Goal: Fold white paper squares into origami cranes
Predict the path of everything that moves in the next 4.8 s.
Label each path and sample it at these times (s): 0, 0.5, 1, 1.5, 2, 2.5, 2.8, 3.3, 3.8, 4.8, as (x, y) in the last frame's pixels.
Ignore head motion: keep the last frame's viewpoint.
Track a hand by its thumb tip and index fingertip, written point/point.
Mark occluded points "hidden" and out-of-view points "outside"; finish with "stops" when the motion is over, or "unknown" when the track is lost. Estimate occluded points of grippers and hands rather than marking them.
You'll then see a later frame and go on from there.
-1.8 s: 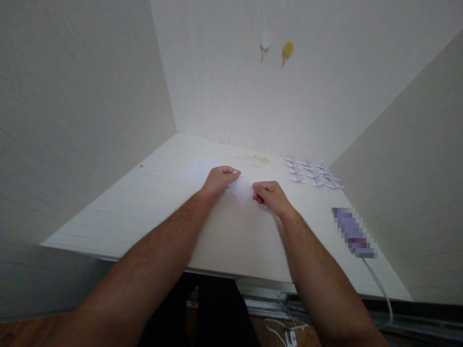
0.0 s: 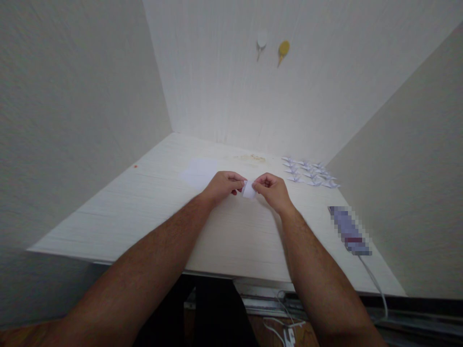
white origami paper square: (249, 190) (247, 191) (247, 191) (247, 192) (247, 192) (246, 191) (244, 189) (242, 179) (247, 184) (243, 181)
left hand: (246, 185)/(245, 184) (247, 186)/(245, 185) (247, 185)/(245, 185) (247, 185)/(246, 186) (248, 184)/(246, 186) (246, 182)/(245, 186) (244, 179)/(244, 183) (239, 172)/(239, 175) (245, 175)/(243, 179) (239, 173)/(238, 177)
right hand: (252, 184)/(256, 186) (252, 185)/(254, 187) (251, 186)/(254, 187) (252, 186)/(255, 188) (252, 186)/(255, 187) (250, 186)/(254, 189) (249, 185)/(253, 185) (256, 177)/(257, 184) (253, 178)/(255, 185) (246, 185)/(247, 191)

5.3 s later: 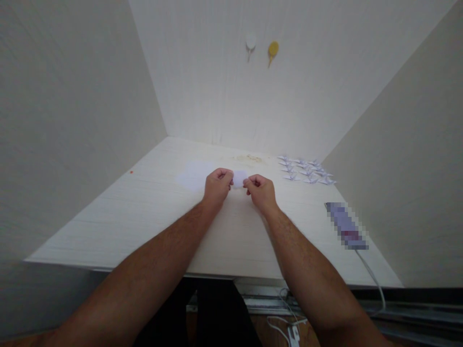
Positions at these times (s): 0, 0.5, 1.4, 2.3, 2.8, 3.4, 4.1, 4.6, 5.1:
white origami paper square: (239, 179) (239, 188) (242, 188) (243, 181) (241, 178) (241, 178) (245, 187) (243, 192) (243, 197)
left hand: (234, 173)/(233, 176) (240, 176)/(239, 175) (240, 181)/(238, 183) (242, 184)/(239, 183) (238, 180)/(235, 176) (239, 178)/(240, 172) (243, 187)/(242, 187) (239, 186)/(241, 190) (239, 191)/(239, 195)
right hand: (245, 179)/(245, 185) (245, 186)/(245, 192) (247, 180)/(252, 186) (249, 179)/(251, 183) (246, 183)/(247, 182) (247, 182)/(248, 177) (248, 182)/(248, 181) (249, 185)/(247, 188) (250, 187)/(251, 194)

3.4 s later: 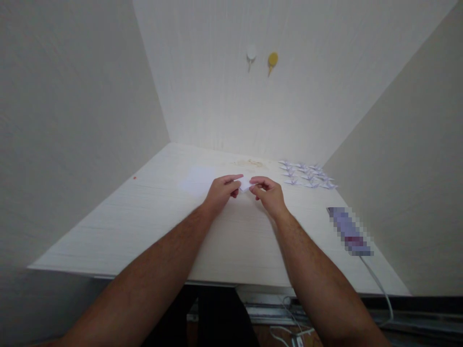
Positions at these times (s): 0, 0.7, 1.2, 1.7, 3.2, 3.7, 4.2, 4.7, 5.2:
white origami paper square: (245, 183) (248, 192) (246, 197) (247, 202) (240, 201) stops
left hand: (242, 183)/(243, 178) (246, 192)/(246, 193) (243, 192)/(244, 196) (242, 196)/(242, 201) (242, 192)/(239, 194) (246, 193)/(243, 197) (244, 191)/(241, 194) stops
right hand: (250, 188)/(251, 183) (251, 187)/(251, 186) (252, 190)/(250, 193) (253, 193)/(254, 199) (251, 197)/(246, 193) (249, 193)/(249, 194) (250, 192)/(253, 196) (251, 188)/(252, 191) (250, 191)/(250, 195)

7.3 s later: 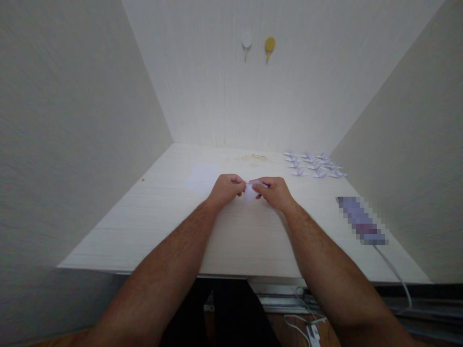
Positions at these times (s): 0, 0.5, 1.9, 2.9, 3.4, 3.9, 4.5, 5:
right hand: (254, 186)/(250, 187) (255, 189)/(248, 185) (253, 186)/(255, 190) (253, 189)/(254, 192) (259, 187)/(261, 190) (255, 185)/(258, 189) (253, 187)/(255, 191) (256, 185)/(258, 189)

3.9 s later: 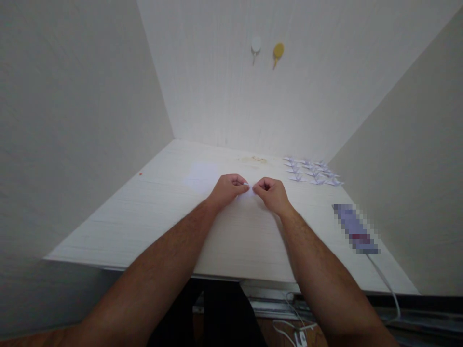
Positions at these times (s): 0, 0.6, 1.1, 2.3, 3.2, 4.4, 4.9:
white origami paper square: (248, 193) (246, 195) (247, 189) (248, 183) (248, 183) stops
left hand: (249, 188)/(246, 187) (249, 187)/(248, 190) (244, 182)/(243, 184) (245, 181)/(245, 179) (252, 183)/(253, 179) stops
right hand: (254, 187)/(257, 192) (252, 189)/(254, 193) (255, 187)/(257, 191) (252, 185)/(253, 184) (248, 187)/(250, 185) (252, 185)/(250, 183) (254, 184)/(254, 187)

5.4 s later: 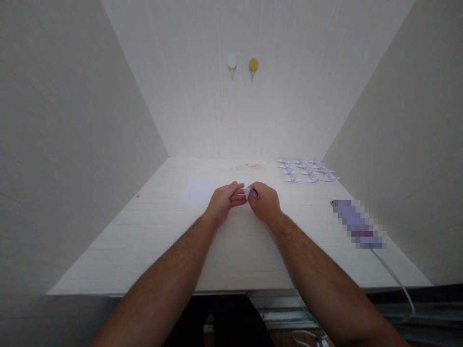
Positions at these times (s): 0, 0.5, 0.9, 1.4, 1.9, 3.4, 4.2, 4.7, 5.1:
left hand: (240, 183)/(245, 187) (245, 191)/(244, 196) (242, 188)/(242, 193) (234, 182)/(233, 185) (240, 185)/(238, 185) (242, 187)/(239, 185) (245, 190)/(239, 193) (243, 187)/(240, 192) (238, 183)/(236, 187)
right hand: (251, 192)/(248, 193) (247, 196)/(244, 194) (250, 193)/(245, 192) (249, 191)/(247, 187) (239, 203)/(237, 193) (247, 186)/(250, 189) (247, 187)/(249, 191) (247, 187)/(250, 192) (244, 191)/(248, 194)

